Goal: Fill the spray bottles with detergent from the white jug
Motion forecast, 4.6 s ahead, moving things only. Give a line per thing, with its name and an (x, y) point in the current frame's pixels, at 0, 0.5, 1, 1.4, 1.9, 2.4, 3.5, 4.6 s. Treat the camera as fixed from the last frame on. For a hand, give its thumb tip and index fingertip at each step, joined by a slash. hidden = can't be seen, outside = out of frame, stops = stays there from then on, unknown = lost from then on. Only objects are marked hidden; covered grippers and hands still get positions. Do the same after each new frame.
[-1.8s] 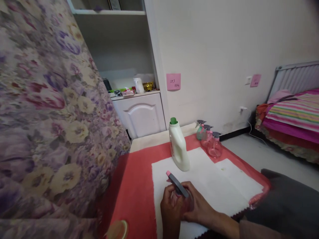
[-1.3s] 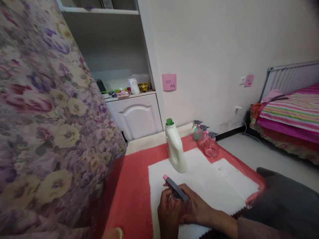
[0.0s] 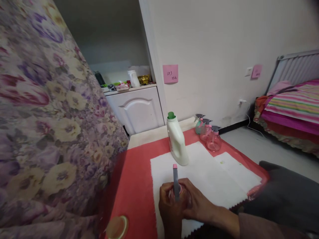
clear pink spray bottle body: (182, 199) (183, 199) (185, 198) (185, 200) (182, 200) (186, 196) (187, 197) (179, 189)
gray and pink spray head with tube: (176, 183) (176, 183) (178, 179) (170, 182) (149, 185) (141, 173) (151, 185) (150, 186)
left hand: (181, 190)/(175, 188) (182, 191)/(176, 189) (181, 190)/(181, 184) (178, 190)/(173, 185) (160, 192)/(152, 184) (146, 179)/(140, 172) (144, 191)/(148, 190) (172, 186)/(171, 176)
right hand: (180, 215)/(176, 185) (180, 217)/(178, 187) (186, 219)/(178, 187) (184, 221)/(176, 187) (186, 220)/(177, 187) (191, 212)/(182, 182) (191, 215)/(181, 182) (186, 200)/(179, 172)

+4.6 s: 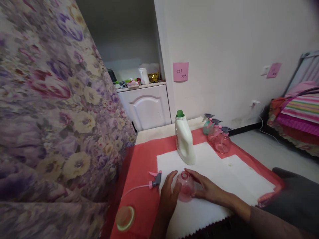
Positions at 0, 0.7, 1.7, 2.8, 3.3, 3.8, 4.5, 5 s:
white detergent jug: (184, 139) (184, 139) (196, 140) (250, 177) (248, 173) (247, 171) (247, 170) (247, 168)
clear pink spray bottle body: (185, 186) (183, 178) stops
left hand: (179, 182)/(178, 173) (185, 184)/(178, 167) stops
right hand: (192, 197)/(186, 170) (195, 153)/(194, 145) (200, 144)/(201, 142) (237, 168)/(219, 153) (231, 163)/(212, 151) (229, 160)/(211, 149) unknown

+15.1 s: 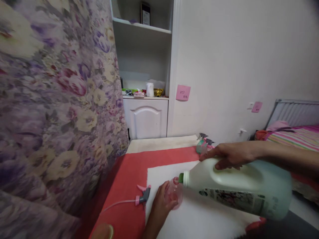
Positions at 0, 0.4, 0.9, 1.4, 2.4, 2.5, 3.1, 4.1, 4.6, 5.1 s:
white detergent jug: (237, 186) (237, 187) (240, 197) (219, 179) (178, 156) stops
clear pink spray bottle body: (174, 193) (174, 193) (174, 193) (173, 194) (171, 195) (173, 196) (197, 204) stops
gray and pink spray head with tube: (145, 195) (145, 195) (145, 195) (145, 195) (145, 195) (145, 195) (145, 195) (145, 195) (145, 197) (147, 184)
left hand: (173, 203)/(169, 182) (173, 203)/(170, 182) (173, 204)/(169, 182) (173, 207)/(169, 183) (171, 204)/(165, 186) (173, 205)/(165, 186) (199, 222)/(185, 192) (194, 237)/(189, 211) (147, 212)/(150, 198) unknown
right hand: (219, 170)/(202, 165) (218, 170)/(202, 163) (224, 178)/(207, 167) (218, 166)/(207, 151) (193, 177)/(191, 165) (201, 185)/(196, 176) (214, 214)/(205, 200) (219, 216)/(210, 206) (218, 216)/(209, 206) (218, 214)/(209, 203)

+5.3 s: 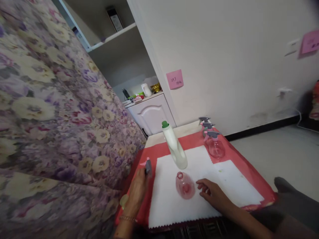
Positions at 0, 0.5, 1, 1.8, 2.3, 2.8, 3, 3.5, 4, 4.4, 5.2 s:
clear pink spray bottle body: (185, 185) (185, 185) (185, 185) (185, 185) (187, 186) (198, 189) (200, 190) (199, 189) (202, 190) (201, 191) (199, 195)
gray and pink spray head with tube: (148, 168) (140, 171) (156, 162) (176, 168) (174, 170) (188, 170) (190, 172) (189, 171) (188, 170) (188, 170) (190, 173)
left hand: (147, 175)/(148, 171) (150, 176)/(146, 169) (167, 167)/(164, 162) (181, 174)/(181, 171) (181, 175)/(180, 171) (193, 178)/(192, 171) (195, 180)/(195, 173) (194, 179)/(193, 171) (194, 179)/(193, 171) (193, 180)/(192, 171) (195, 186)/(191, 173)
right hand: (204, 194)/(197, 185) (204, 192)/(197, 184) (204, 192)/(197, 184) (203, 194)/(196, 186) (186, 198)/(184, 171) (198, 201)/(193, 174) (200, 203)/(195, 174) (200, 205)/(195, 172) (200, 187)/(196, 173) (197, 180)/(192, 172) (193, 183)/(192, 180)

